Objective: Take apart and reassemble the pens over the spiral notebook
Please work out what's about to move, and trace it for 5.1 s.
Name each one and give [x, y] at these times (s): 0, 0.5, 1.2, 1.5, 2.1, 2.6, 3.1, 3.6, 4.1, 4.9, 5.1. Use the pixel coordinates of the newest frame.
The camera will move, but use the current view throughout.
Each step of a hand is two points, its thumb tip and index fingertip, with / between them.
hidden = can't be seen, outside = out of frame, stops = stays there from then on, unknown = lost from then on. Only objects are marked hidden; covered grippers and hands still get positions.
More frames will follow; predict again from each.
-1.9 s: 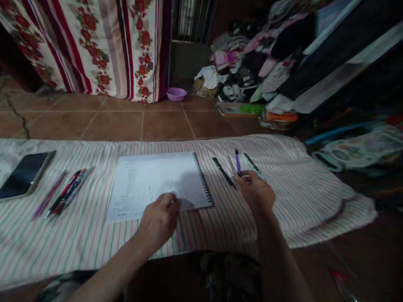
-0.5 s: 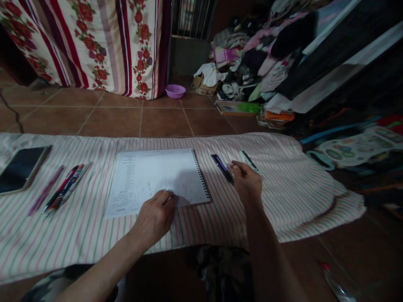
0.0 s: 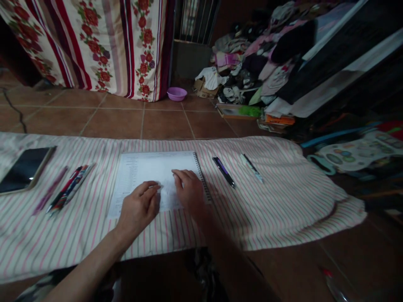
white translucent pen: [82, 180] [82, 180] [82, 180] [84, 171] [92, 176] [89, 166] [132, 172] [144, 174] [145, 176] [148, 178] [147, 179]
left hand: [156, 194]/[161, 188] [125, 188]/[129, 185] [93, 183]/[94, 183] [89, 180]/[90, 181] [92, 179]/[92, 181] [94, 164]/[91, 163] [130, 172]/[129, 171] [146, 175]/[145, 172] [153, 175]/[151, 171] [156, 177]/[154, 174] [155, 178]/[153, 174]
right hand: [176, 176]/[171, 172] [167, 178]/[161, 176] [168, 177]/[163, 175] [168, 177]/[163, 175] [170, 176]/[164, 175] [171, 175]/[165, 174] [157, 180]/[157, 172] [166, 174]/[165, 171] [169, 170]/[167, 170] [172, 170]/[170, 173] [171, 170]/[169, 173]

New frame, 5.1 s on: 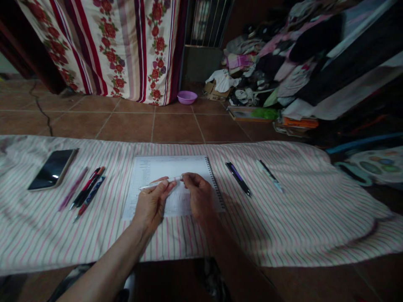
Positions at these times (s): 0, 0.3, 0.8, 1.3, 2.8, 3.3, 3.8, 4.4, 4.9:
white translucent pen: [161, 183] [160, 182] [173, 181] [175, 186] stops
left hand: [167, 182]/[166, 178] [169, 180]/[166, 177] [167, 183]/[168, 178] [172, 192]/[176, 184] [172, 192]/[174, 194] stops
right hand: [184, 175]/[182, 178] [184, 173]/[182, 176] [194, 173]/[194, 175] [186, 177]/[182, 176] [182, 180]/[187, 192] [183, 180]/[184, 185] [182, 179]/[184, 185] [183, 179]/[186, 188] [184, 180]/[184, 183]

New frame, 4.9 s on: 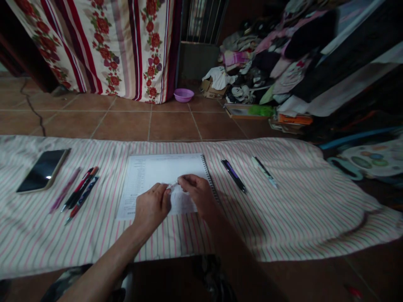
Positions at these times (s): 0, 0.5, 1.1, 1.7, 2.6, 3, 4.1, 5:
right hand: [179, 179]/[179, 182] [178, 179]/[181, 184] [178, 179]/[180, 184] [179, 179]/[181, 182] [186, 176]/[183, 173] [190, 176]/[187, 173] [194, 184]/[192, 180] [201, 182]/[196, 178]

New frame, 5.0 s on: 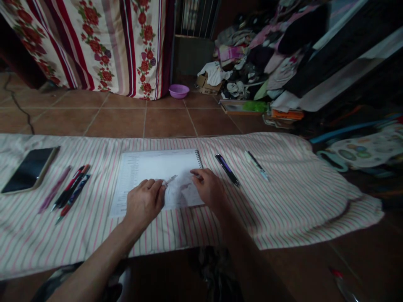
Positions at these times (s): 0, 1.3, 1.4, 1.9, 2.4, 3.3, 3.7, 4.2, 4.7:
white translucent pen: [167, 182] [166, 183] [166, 183] [164, 185] [159, 184] [160, 185] [160, 185] [161, 185] [163, 186]
left hand: [164, 187]/[164, 184] [164, 190]/[163, 184] [164, 190]/[163, 185] [162, 190]/[162, 186] [157, 191]/[155, 187] [157, 191]/[157, 188] [158, 191]/[157, 187] stops
right hand: [194, 177]/[190, 173] [176, 179]/[172, 179] [176, 179]/[172, 179] [179, 177]/[175, 176] [180, 178]/[177, 177] [178, 183]/[175, 181] [183, 177]/[177, 175] [175, 182]/[169, 177] [174, 182]/[170, 184]

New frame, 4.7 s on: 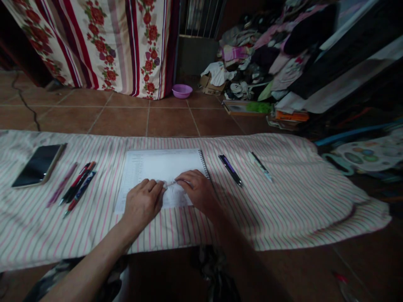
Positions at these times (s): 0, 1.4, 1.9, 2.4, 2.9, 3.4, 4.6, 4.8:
white translucent pen: [167, 185] [160, 185] [157, 185] [158, 185] [158, 185] [158, 186] [157, 184] [156, 183]
thin pen ink refill: [174, 181] [183, 178] [179, 178] [177, 178] [176, 184] stops
left hand: [164, 191]/[164, 185] [157, 191]/[157, 186] [154, 192]/[154, 186] [155, 192]/[156, 186] [155, 192]/[156, 186] [155, 193]/[156, 186] [153, 191]/[154, 184] [152, 189]/[153, 183]
right hand: [178, 180]/[174, 182] [202, 174]/[197, 175] [198, 174]/[194, 174] [191, 174]/[187, 173] [188, 176]/[184, 175] [189, 177]/[185, 176] [186, 186]/[183, 185] [184, 187]/[182, 186]

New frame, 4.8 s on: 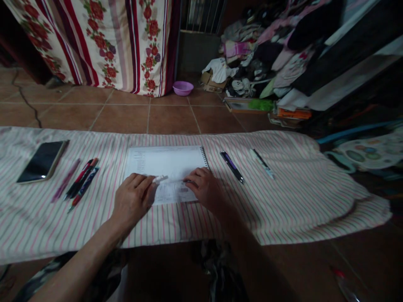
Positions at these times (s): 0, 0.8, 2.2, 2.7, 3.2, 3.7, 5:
white translucent pen: [159, 180] [155, 177] [160, 176] [159, 172] [161, 170] [162, 170] [164, 171]
thin pen ink refill: [178, 180] [178, 180] [176, 173] [175, 172] [178, 169] [191, 160] [185, 164]
left hand: [155, 184]/[156, 179] [151, 183]/[153, 177] [157, 181]/[159, 174] [156, 173]/[161, 168] [157, 173]/[164, 167] [157, 174]/[160, 169] [160, 175]/[163, 170]
right hand: [186, 183]/[184, 182] [189, 178]/[187, 178] [190, 169]/[186, 170] [190, 166]/[186, 167] [193, 162]/[187, 162] [209, 155]/[208, 152] [205, 158]/[202, 156]

